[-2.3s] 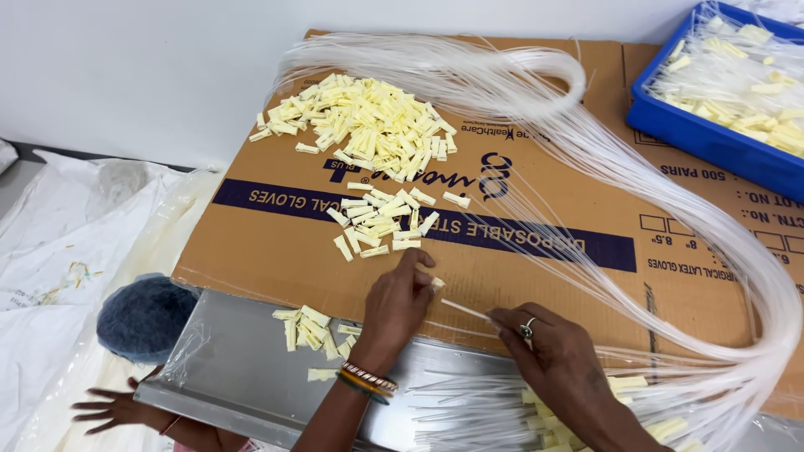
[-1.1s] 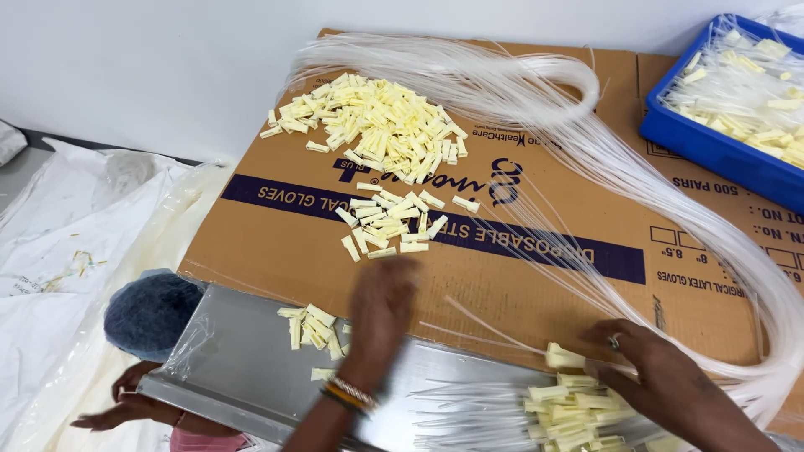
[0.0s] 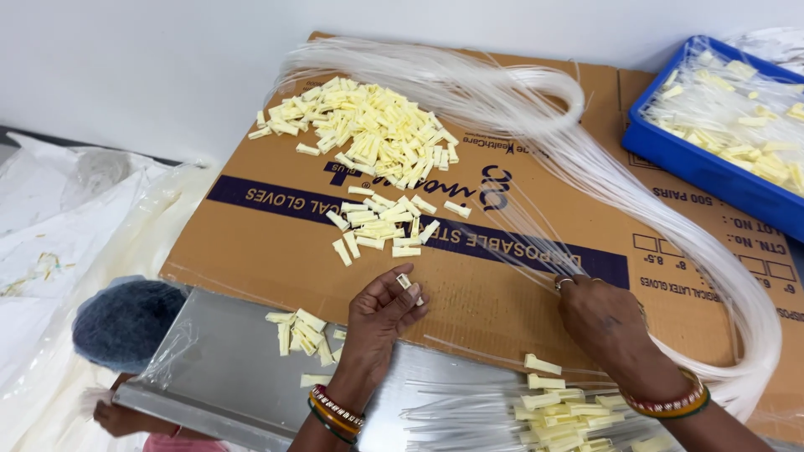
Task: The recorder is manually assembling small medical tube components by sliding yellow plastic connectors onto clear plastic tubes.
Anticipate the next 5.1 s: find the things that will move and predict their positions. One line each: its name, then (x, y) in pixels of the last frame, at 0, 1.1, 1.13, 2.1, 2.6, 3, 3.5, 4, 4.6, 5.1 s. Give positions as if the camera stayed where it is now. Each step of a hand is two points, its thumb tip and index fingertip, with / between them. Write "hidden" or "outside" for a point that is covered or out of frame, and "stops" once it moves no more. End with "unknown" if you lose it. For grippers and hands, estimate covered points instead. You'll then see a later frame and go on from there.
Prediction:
yellow plastic connector: (410, 289) (498, 340) (503, 352) hidden hidden hidden hidden hidden hidden hidden
yellow plastic connector: (406, 251) (406, 251) (406, 251) (429, 278) (465, 293) (530, 373) (536, 366) hidden hidden hidden
yellow plastic connector: (407, 241) (407, 241) (407, 241) (407, 241) (407, 241) (407, 241) (406, 268) (437, 265) (446, 282) (483, 323)
clear plastic tube: (540, 270) (483, 330) (479, 334) hidden hidden hidden hidden hidden hidden hidden
clear plastic tube: hidden hidden hidden (469, 303) (494, 326) (488, 337) hidden hidden hidden hidden
clear plastic tube: hidden hidden hidden hidden hidden hidden (537, 259) (476, 284) (483, 320) (495, 340)
left hand: (416, 292)/(414, 268) (483, 325)/(488, 304) (470, 317)/(475, 300) (437, 275)/(432, 263) (470, 297)/(465, 270) (459, 304)/(462, 294) (404, 268)/(405, 267) (444, 279)/(447, 254) (450, 287)/(449, 261) (488, 323)/(489, 294)
right hand: (575, 300)/(571, 299) (515, 358)/(514, 328) (527, 363)/(526, 338) (499, 328)/(490, 310) (513, 351)/(511, 339) (546, 386)/(551, 373) (573, 299)/(567, 296) (508, 306)/(503, 295) (509, 351)/(505, 343) (500, 339)/(497, 316)

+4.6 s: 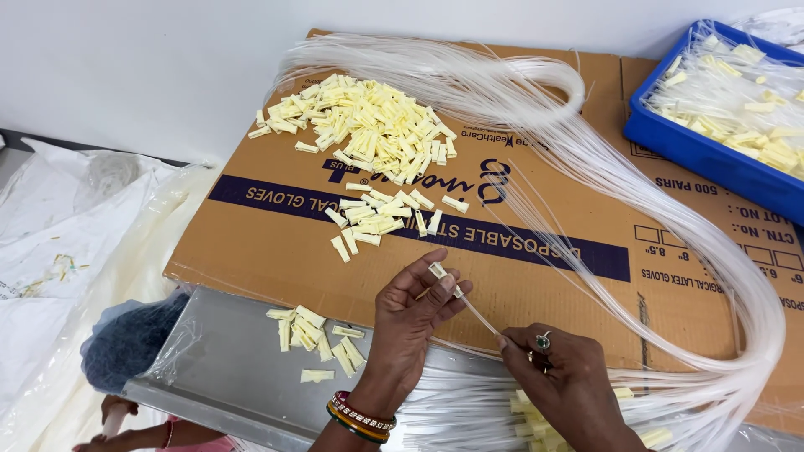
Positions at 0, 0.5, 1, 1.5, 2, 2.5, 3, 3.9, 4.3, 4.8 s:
yellow plastic connector: (445, 279) (483, 319) (536, 357) hidden hidden hidden hidden hidden hidden hidden
yellow plastic connector: hidden hidden hidden (440, 271) (438, 282) (469, 309) (466, 305) (462, 312) (458, 317) (523, 355)
clear plastic tube: (481, 316) (493, 336) hidden hidden hidden hidden hidden hidden hidden hidden
clear plastic tube: hidden hidden (553, 266) (489, 271) (482, 321) (486, 329) (493, 333) (483, 337) (484, 342) (467, 338)
left hand: (446, 283)/(447, 257) (485, 320)/(486, 290) (410, 229)/(424, 218) (439, 284)/(438, 266) (435, 282)/(435, 260) (476, 313)/(472, 285) (466, 305)/(454, 286) (456, 313)/(444, 302) (456, 318)/(442, 308) (422, 306)/(421, 295)
right hand: (507, 347)/(504, 339) (498, 335)/(496, 312) (584, 301)/(577, 291) (530, 301)/(524, 286) (506, 347)/(510, 339) (500, 346)/(511, 298) (499, 354)/(509, 294) (483, 356)/(478, 325) (496, 356)/(500, 304) (552, 384)/(551, 367)

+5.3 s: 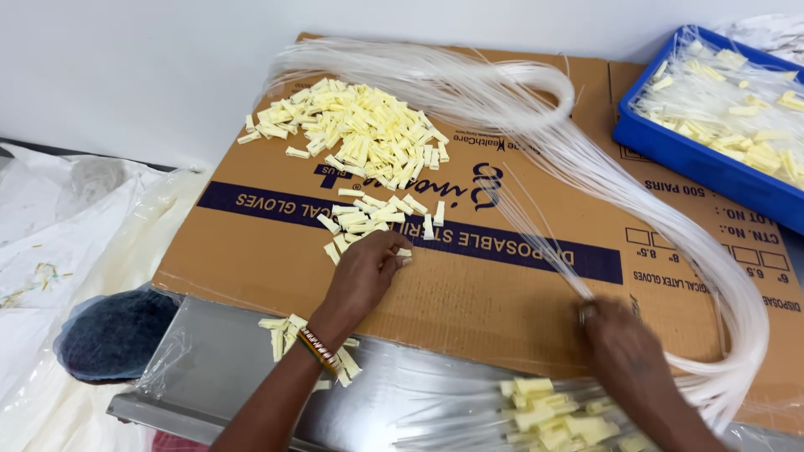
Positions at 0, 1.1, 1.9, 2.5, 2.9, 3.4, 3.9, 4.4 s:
yellow plastic connector: (401, 252) (424, 287) (527, 358) hidden hidden hidden hidden hidden
yellow plastic connector: hidden (354, 257) (361, 261) (418, 282) (412, 286) (396, 284) (413, 291) (465, 336)
clear plastic tube: (568, 276) (464, 321) hidden hidden hidden hidden hidden hidden
clear plastic tube: hidden hidden (544, 262) (443, 314) (443, 310) (438, 312) (456, 322) (450, 324)
left hand: (400, 260)/(406, 250) (416, 290)/(417, 264) (356, 267)/(363, 256) (413, 289)/(411, 263) (408, 293)/(405, 254) (401, 289)/(392, 278) (408, 290)/(412, 269) (437, 319)/(449, 301)
right hand: (582, 333)/(580, 319) (491, 355)/(488, 342) (587, 304)/(580, 293) (480, 337)/(471, 320) (472, 332)/(473, 322) (467, 334)/(468, 324) (481, 350)/(482, 338) (484, 353)/(483, 338)

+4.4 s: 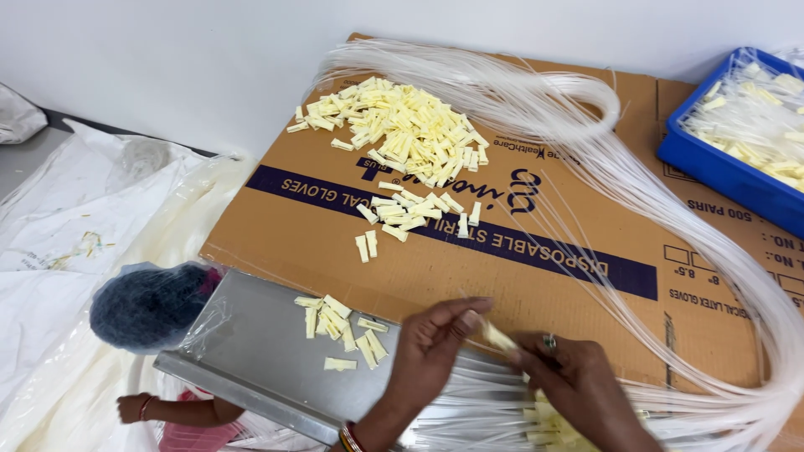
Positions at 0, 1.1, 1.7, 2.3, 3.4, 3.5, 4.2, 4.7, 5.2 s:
yellow plastic connector: (372, 244) (458, 289) (465, 291) (549, 364) hidden hidden hidden hidden hidden
yellow plastic connector: (362, 249) (362, 249) (362, 249) (393, 240) (453, 280) (455, 282) (509, 328) (548, 355) hidden
yellow plastic connector: hidden (394, 230) (394, 230) (394, 230) (394, 230) (394, 230) (394, 230) (412, 253) (429, 274)
clear plastic tube: hidden hidden hidden hidden hidden hidden hidden (561, 264) (464, 297)
left hand: (473, 317)/(485, 302) (458, 292)/(455, 260) (472, 290)/(470, 267) (422, 267)/(407, 244) (453, 282)/(454, 257) (456, 284)/(455, 258) (487, 318)/(503, 304) (391, 244)/(395, 237) (430, 268)/(437, 255)
right hand: (513, 358)/(512, 343) (517, 346)/(507, 323) (522, 360)/(519, 347) (576, 380)/(573, 351) (508, 342)/(510, 334) (506, 347)/(504, 336) (521, 344)/(514, 326) (598, 308)/(591, 297) (502, 322)/(492, 314)

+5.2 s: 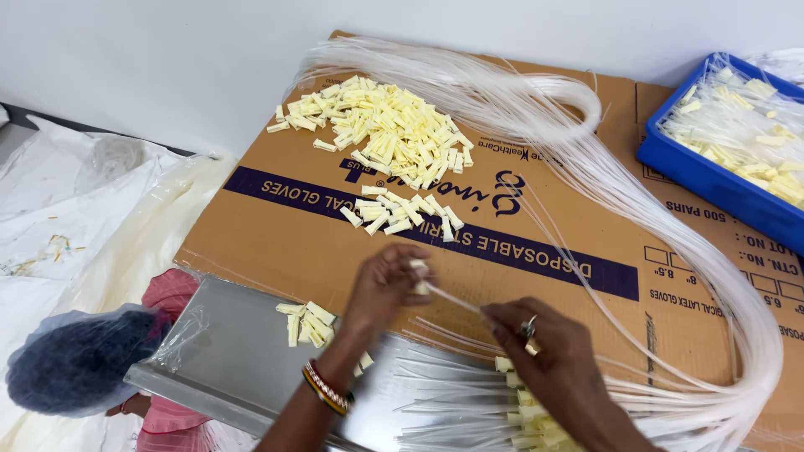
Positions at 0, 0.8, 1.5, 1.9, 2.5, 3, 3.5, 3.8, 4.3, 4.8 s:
yellow plastic connector: (420, 276) (481, 316) (468, 317) (492, 342) (534, 355) hidden hidden hidden hidden hidden
yellow plastic connector: (398, 227) (398, 227) (398, 227) (398, 227) (407, 251) (408, 268) (408, 276) (409, 277) (437, 279) (503, 364)
clear plastic tube: (456, 300) (491, 334) (493, 343) (475, 328) hidden hidden hidden hidden hidden hidden
clear plastic tube: hidden hidden hidden hidden (568, 261) (471, 277) (442, 295) (452, 310) (473, 314) (471, 335)
left hand: (420, 270)/(427, 257) (482, 316)/(482, 287) (468, 313)/(456, 302) (467, 316)/(463, 309) (401, 258)/(402, 246) (410, 280)/(412, 252) (416, 290)/(409, 271) (417, 278)/(412, 256) (437, 283)/(435, 254) (452, 302)/(463, 293)
right hand: (494, 324)/(484, 316) (507, 338)/(506, 337) (512, 340)/(505, 367) (508, 350)/(507, 333) (603, 300)/(601, 299) (516, 304)/(511, 292) (476, 321)/(473, 311) (481, 339)/(479, 326) (494, 343)/(498, 337) (513, 370)/(514, 349)

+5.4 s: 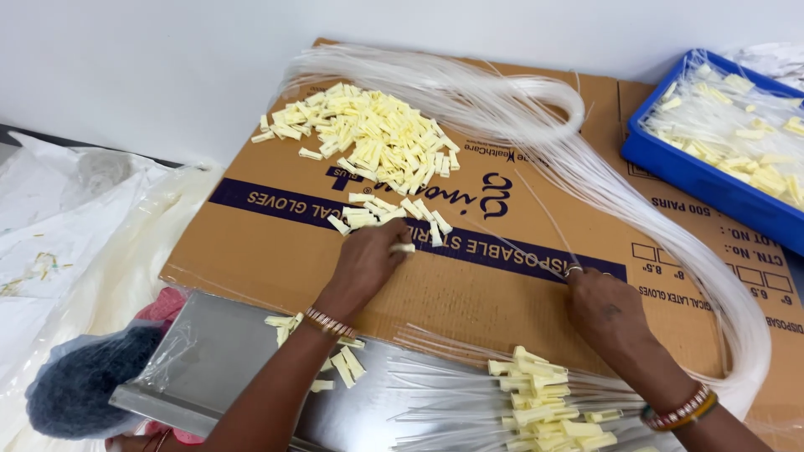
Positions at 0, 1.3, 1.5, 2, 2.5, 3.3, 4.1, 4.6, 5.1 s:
bundle of clear plastic tubes: (632, 201) (632, 201) (632, 201) (632, 201) (632, 201) (632, 201) (631, 214) (640, 234) (633, 230)
yellow plastic connector: (402, 247) (446, 303) (471, 324) (529, 341) (529, 341) hidden hidden hidden hidden
yellow plastic connector: hidden hidden hidden hidden (415, 246) (435, 284) (556, 349) hidden hidden
clear plastic tube: (540, 264) (476, 334) (450, 295) hidden hidden hidden hidden hidden hidden
clear plastic tube: hidden (554, 249) (554, 249) (554, 249) (495, 248) (463, 313) hidden hidden hidden
left hand: (406, 257)/(405, 242) (444, 303)/(432, 288) (464, 325)/(454, 311) (402, 261)/(419, 245) (422, 248)/(420, 226) (441, 290)/(438, 254) (492, 414)/(470, 341) outside outside
right hand: (578, 291)/(579, 288) (494, 346)/(486, 313) (487, 343)/(481, 302) (570, 348)/(564, 309) (538, 283)/(531, 270) (482, 334)/(483, 321) outside/(586, 413) outside outside

